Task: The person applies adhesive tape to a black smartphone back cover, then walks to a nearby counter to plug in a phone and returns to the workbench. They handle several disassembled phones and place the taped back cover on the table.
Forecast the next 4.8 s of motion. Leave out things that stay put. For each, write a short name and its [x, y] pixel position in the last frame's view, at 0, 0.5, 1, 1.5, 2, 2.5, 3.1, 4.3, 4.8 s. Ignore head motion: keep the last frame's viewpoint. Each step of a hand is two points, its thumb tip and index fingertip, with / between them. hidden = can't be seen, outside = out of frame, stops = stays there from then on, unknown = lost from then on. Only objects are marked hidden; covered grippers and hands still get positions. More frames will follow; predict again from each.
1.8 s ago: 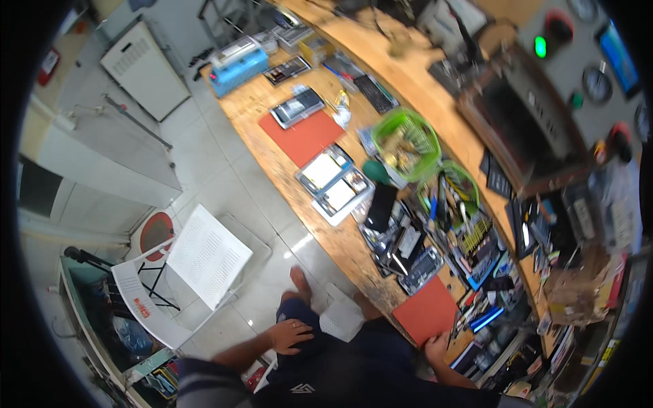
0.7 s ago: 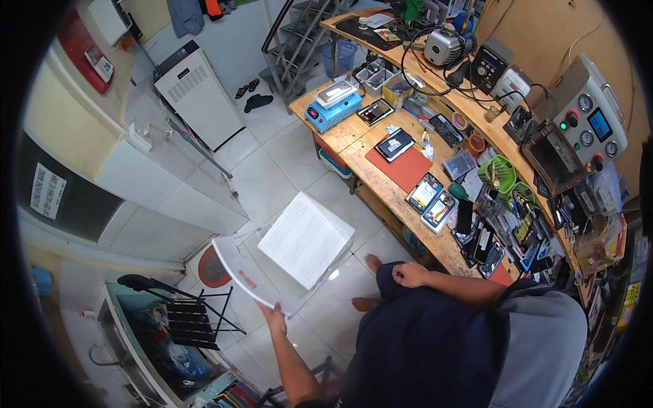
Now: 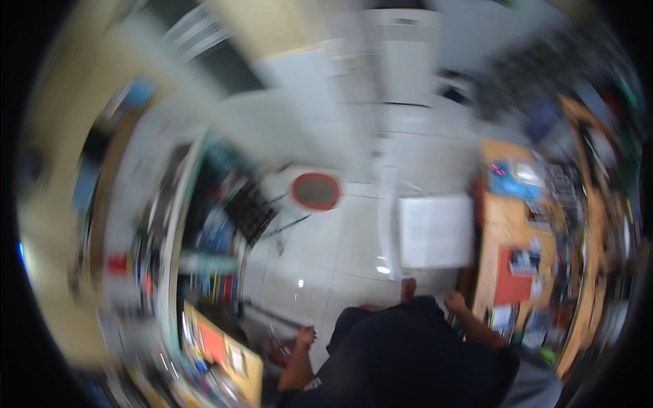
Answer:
left hand: [314, 325]/[316, 328] [331, 341]/[336, 342] [262, 333]/[264, 331] [274, 339]/[279, 340] [236, 317]/[241, 317] [203, 318]/[209, 316] [210, 322]/[215, 321] stops
right hand: [442, 300]/[443, 300] [343, 245]/[338, 241] [328, 252]/[332, 254] [263, 241]/[266, 239] [224, 264]/[230, 261] [185, 256]/[187, 256] [168, 277]/[161, 265] [172, 262]/[167, 259] [171, 264]/[167, 260]

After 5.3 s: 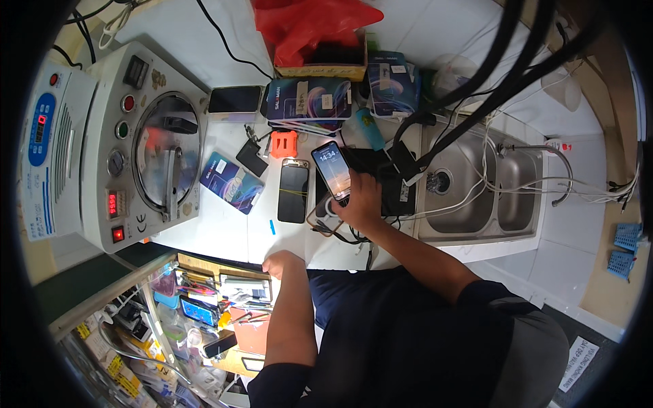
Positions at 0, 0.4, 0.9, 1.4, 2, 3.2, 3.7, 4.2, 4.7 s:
left hand: [266, 269]/[273, 269] [265, 270]/[273, 269] [261, 264]/[270, 263] [254, 251]/[263, 249] [319, 332]/[320, 331] [392, 359]/[393, 354] [369, 400]/[369, 396] [368, 385]/[368, 382] [371, 399]/[370, 397]
right hand: [333, 200]/[349, 168] [340, 220]/[348, 197] [375, 249]/[400, 269] [369, 244]/[391, 258] [390, 269]/[396, 265] [314, 356]/[314, 351] [279, 392]/[277, 389] [268, 383]/[268, 379] [292, 383]/[289, 379]

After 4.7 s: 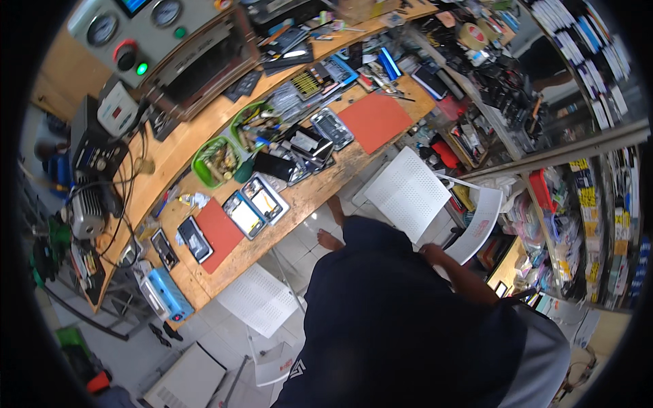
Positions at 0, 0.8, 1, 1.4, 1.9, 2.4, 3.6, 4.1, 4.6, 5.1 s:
white folding chair: [418, 199] [423, 160] [422, 152] [427, 157] [428, 166] [430, 167] hidden hidden [372, 178] [372, 178]
left hand: [286, 297]/[291, 297] [339, 283]/[343, 282] [354, 279]/[358, 277] [370, 291]/[372, 289] [377, 300]/[379, 297] [375, 304]/[377, 300] [370, 196]/[359, 196] [363, 189]/[357, 187] [388, 193]/[380, 188] [381, 185]/[375, 185]
right hand: [416, 254]/[419, 253] [431, 195]/[420, 195] [432, 187]/[426, 184] [469, 185]/[463, 187] [449, 205]/[443, 203] [460, 199]/[453, 200] [392, 190]/[388, 192] [379, 184]/[375, 182] [373, 177]/[369, 174] [381, 171]/[379, 170]

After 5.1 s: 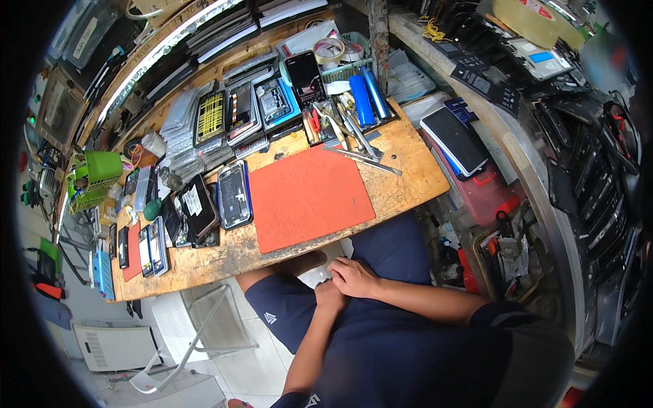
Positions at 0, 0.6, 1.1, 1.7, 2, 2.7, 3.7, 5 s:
small dark phone part: [279, 156] [279, 156] [279, 156] [281, 156] [276, 154] [264, 150] stops
left hand: [344, 288]/[339, 284] [339, 307]/[343, 299] [356, 269]/[356, 261] [322, 275]/[322, 264] [306, 283]/[304, 272] [329, 282]/[339, 281] [290, 265]/[296, 245] [210, 240]/[185, 235]
right hand: [333, 274]/[329, 270] [336, 269]/[335, 262] [345, 244]/[344, 237] [290, 154]/[295, 151] [289, 157]/[294, 157] [360, 163]/[358, 157] [332, 221]/[332, 214] [343, 218]/[339, 212]

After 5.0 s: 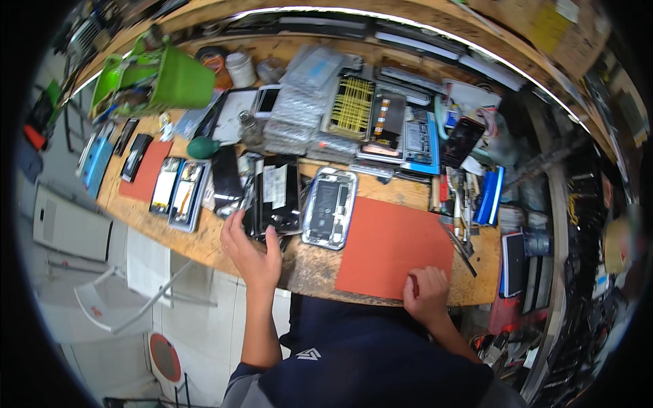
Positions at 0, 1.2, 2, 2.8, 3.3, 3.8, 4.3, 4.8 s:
gold iPhone with black screen: [225, 176] [200, 178] [179, 187] [182, 187] [183, 187] [184, 187] [192, 187] [200, 186]
left hand: [268, 231]/[240, 211] [177, 190]/[191, 189] [156, 211]/[173, 204] [159, 212]/[173, 205] [159, 210]/[177, 204] [160, 211]/[176, 203] [167, 210]/[184, 202] [174, 207]/[194, 200]

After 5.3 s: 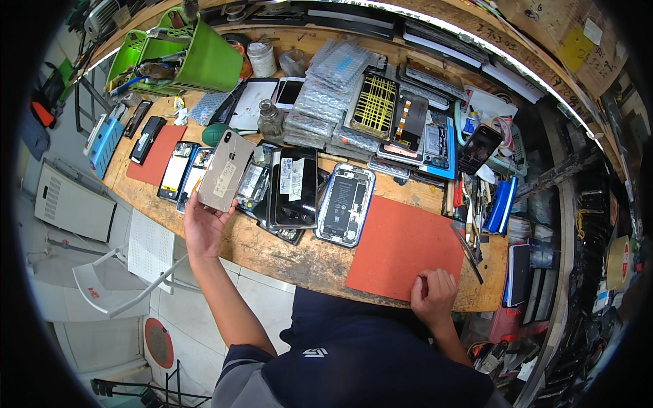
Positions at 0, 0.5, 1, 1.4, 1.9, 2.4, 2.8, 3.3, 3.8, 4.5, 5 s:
gold iPhone with black screen: [225, 170] [227, 170] [232, 167] [243, 166] [319, 209] [401, 236] [403, 239] [384, 265] [399, 245] [234, 164] [234, 158]
left hand: [192, 191]/[212, 183] [193, 190]/[215, 182] [196, 188]/[221, 180] [202, 188]/[228, 178] [312, 261]/[323, 204] [409, 279]/[380, 212] [403, 283]/[378, 223] [346, 224]/[402, 236] [395, 259]/[393, 236] [250, 181]/[218, 164] [240, 177]/[225, 163]
right hand: [419, 280]/[422, 278] [419, 281]/[422, 278] [419, 280]/[421, 278] [419, 281]/[421, 279] [417, 280]/[420, 278] [415, 273]/[415, 269] [415, 273]/[411, 269] [399, 289]/[392, 286] [413, 276]/[404, 268] [395, 280]/[394, 273] [388, 283]/[390, 275]

